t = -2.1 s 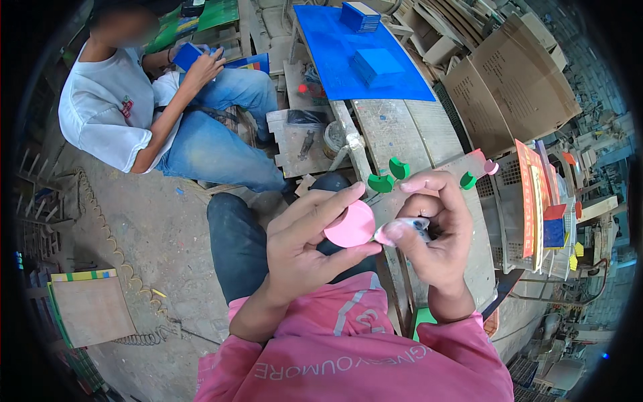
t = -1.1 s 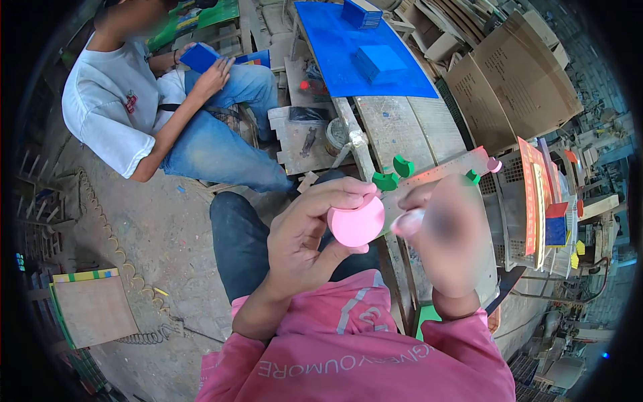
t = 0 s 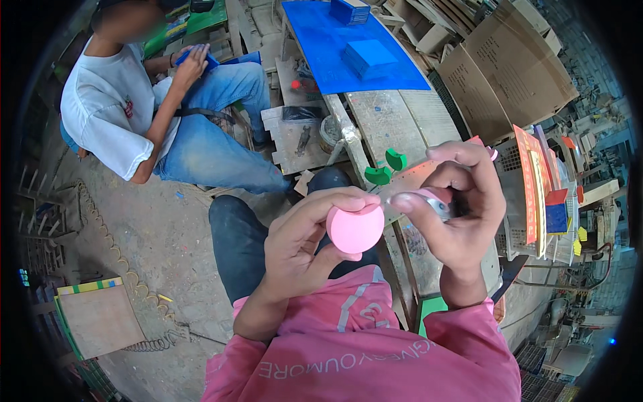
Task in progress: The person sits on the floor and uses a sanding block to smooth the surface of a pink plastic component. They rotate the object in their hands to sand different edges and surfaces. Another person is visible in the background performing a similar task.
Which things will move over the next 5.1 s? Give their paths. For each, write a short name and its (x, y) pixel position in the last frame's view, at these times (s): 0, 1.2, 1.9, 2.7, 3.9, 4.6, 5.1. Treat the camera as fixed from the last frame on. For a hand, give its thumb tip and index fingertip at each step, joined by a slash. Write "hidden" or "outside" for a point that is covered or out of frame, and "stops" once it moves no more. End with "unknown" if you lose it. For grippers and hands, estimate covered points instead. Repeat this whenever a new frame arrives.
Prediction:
pink crescent-shaped piece: (355, 227) (366, 232) (368, 232) (368, 230) (369, 239) (373, 238) (364, 234)
folded piece of sandpaper: (427, 205) (426, 229) (409, 228) (398, 241) (408, 227) (413, 208) (397, 246)
left hand: (362, 253)/(359, 203) (355, 258)/(372, 189) (364, 257)/(372, 197) (368, 254)/(369, 199) (364, 265)/(374, 204) (368, 262)/(366, 202) (367, 264)/(361, 208)
right hand: (394, 203)/(430, 158) (403, 231)/(429, 154) (381, 229)/(408, 156) (373, 236)/(402, 178) (382, 230)/(400, 166) (386, 215)/(408, 158) (376, 230)/(398, 175)

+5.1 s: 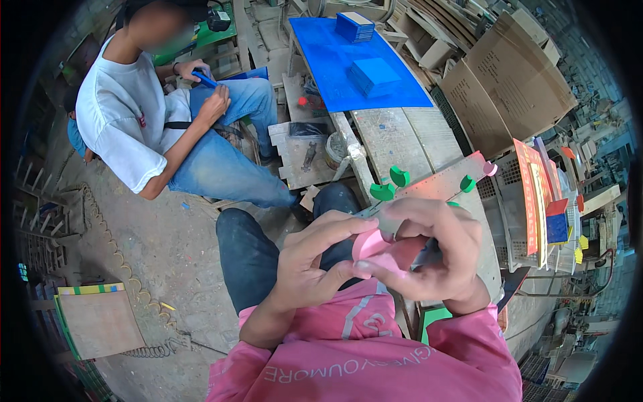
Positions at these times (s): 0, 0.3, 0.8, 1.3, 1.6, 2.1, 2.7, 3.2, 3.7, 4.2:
pink crescent-shaped piece: (370, 246) (369, 248) (368, 244) (361, 231) (359, 232) (359, 239) (363, 239) (355, 242) (352, 249) (339, 248)
folded piece of sandpaper: (400, 255) (400, 255) (429, 232) (382, 248) (388, 246) (397, 229) (426, 172) (410, 205) (406, 241) (430, 224)
left hand: (373, 273)/(367, 222) (372, 271)/(366, 224) (374, 263)/(355, 225) (369, 247)/(335, 235) (367, 246)/(333, 234) (372, 258)/(334, 234) (372, 254)/(338, 237) (368, 265)/(328, 228) (354, 277)/(340, 211) (351, 297)/(332, 210)
right hand: (381, 242)/(401, 193) (380, 246)/(405, 195) (398, 225)/(432, 182) (358, 243)/(399, 191) (366, 232)/(413, 181) (376, 271)/(383, 177) (374, 206)/(409, 151) (386, 241)/(395, 185) (380, 245)/(398, 230) (399, 227)/(420, 207)

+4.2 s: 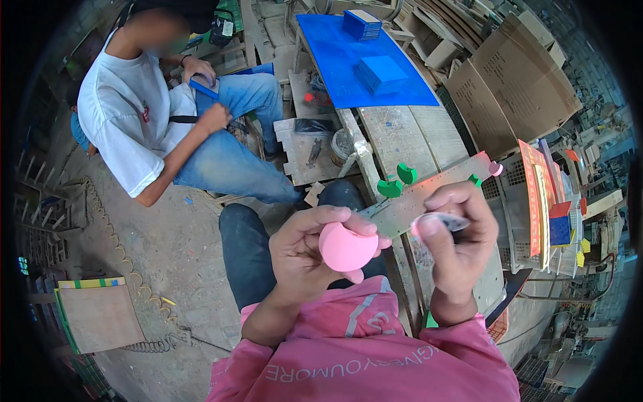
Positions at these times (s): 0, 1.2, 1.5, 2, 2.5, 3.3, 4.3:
pink crescent-shaped piece: (348, 246) (351, 251) (354, 251) (353, 243) (355, 239) (362, 244) (365, 240)
folded piece of sandpaper: (440, 223) (395, 265) (399, 264) (423, 233) (421, 236) (404, 221) (404, 220)
left hand: (359, 296)/(341, 206) (365, 275)/(344, 218) (364, 274)/(346, 220) (365, 274)/(345, 209) (370, 274)/(345, 207) (365, 262)/(356, 210) (371, 253)/(362, 208)
right hand: (409, 225)/(430, 205) (372, 258)/(400, 215) (380, 254)/(405, 212) (392, 233)/(422, 187) (392, 234)/(421, 187) (371, 234)/(423, 175) (375, 221)/(416, 179)

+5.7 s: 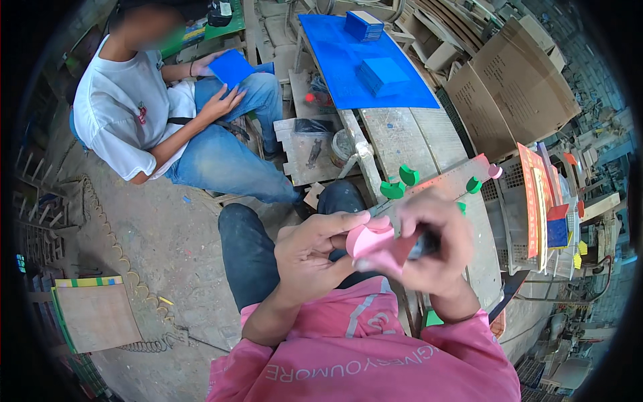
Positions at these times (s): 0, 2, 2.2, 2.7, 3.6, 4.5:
pink crescent-shaped piece: (369, 241) (386, 241) (381, 248) (352, 237) (348, 243) (358, 253)
folded piece of sandpaper: (396, 253) (426, 191) (414, 191) (410, 258) (406, 253) (415, 245)
left hand: (371, 253)/(365, 211) (372, 267)/(374, 217) (381, 273)/(377, 212) (369, 262)/(330, 221) (367, 269)/(327, 224) (370, 288)/(345, 227)
right hand: (376, 243)/(404, 206) (392, 226)/(406, 173) (389, 225)/(397, 178) (380, 259)/(398, 248) (375, 258)/(398, 248) (385, 254)/(405, 246)

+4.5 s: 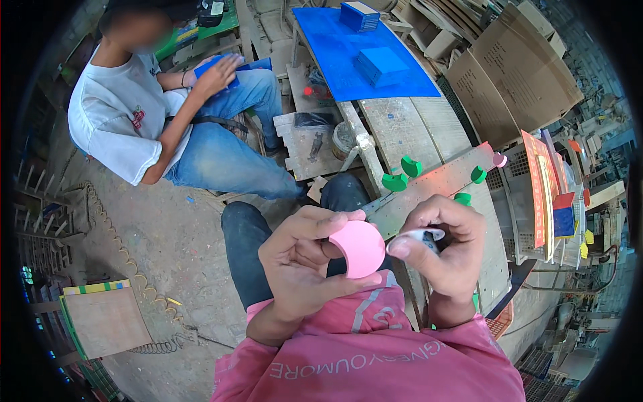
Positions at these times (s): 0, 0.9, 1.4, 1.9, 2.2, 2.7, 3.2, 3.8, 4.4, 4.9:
pink crescent-shaped piece: (359, 248) (367, 250) (366, 243) (376, 244) (371, 247) (370, 254) (372, 253) (370, 251) (369, 254) (374, 263)
folded piece of sandpaper: (418, 239) (417, 230) (420, 249) (429, 244) (419, 255) (423, 260) (434, 248) (431, 245) (426, 261) (434, 222)
left hand: (373, 284)/(344, 222) (361, 296)/(364, 208) (355, 284)/(366, 202) (362, 271)/(375, 200) (368, 278)/(376, 206) (375, 282)/(371, 211) (362, 279)/(374, 224) (351, 273)/(373, 226) (357, 277)/(369, 230) (353, 282)/(378, 237)
right hand: (387, 249)/(408, 240) (391, 245)/(408, 235) (388, 255)/(418, 243) (396, 249)/(420, 240) (391, 259)/(415, 247) (391, 265)/(420, 252) (405, 256)/(429, 247) (400, 249)/(426, 241) (392, 268)/(422, 255) (411, 243)/(429, 227)

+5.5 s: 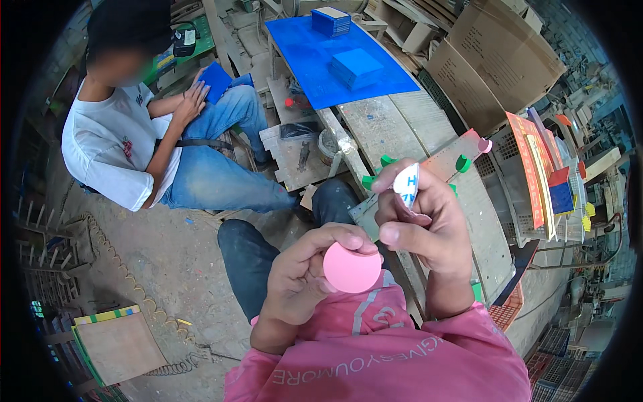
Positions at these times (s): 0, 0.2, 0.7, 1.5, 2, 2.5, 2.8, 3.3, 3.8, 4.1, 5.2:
pink crescent-shaped piece: (352, 267) (345, 263) (348, 251) (351, 256) (347, 260) (344, 259) (357, 265) (353, 256) (350, 251) (353, 254) (359, 257)
folded piece of sandpaper: (408, 191) (415, 210) (405, 246) (394, 209) (413, 193) (401, 266) (415, 223) (398, 201) (419, 238) (402, 263) (425, 228)
left hand: (330, 289)/(355, 239) (319, 281)/(351, 233) (325, 267)/(354, 224) (325, 273)/(357, 228) (317, 277)/(354, 233) (339, 281)/(333, 234) (347, 283)/(350, 237) (336, 276)/(353, 229) (332, 271)/(350, 224) (346, 277)/(341, 229) (343, 277)/(357, 232)
right hand: (384, 247)/(381, 187) (403, 245)/(397, 208) (371, 257)/(405, 181) (362, 281)/(386, 185) (398, 228)/(398, 188) (373, 274)/(397, 259) (385, 235)/(406, 224) (371, 275)/(380, 199) (393, 252)/(404, 241) (375, 272)/(402, 259) (392, 249)/(412, 224)

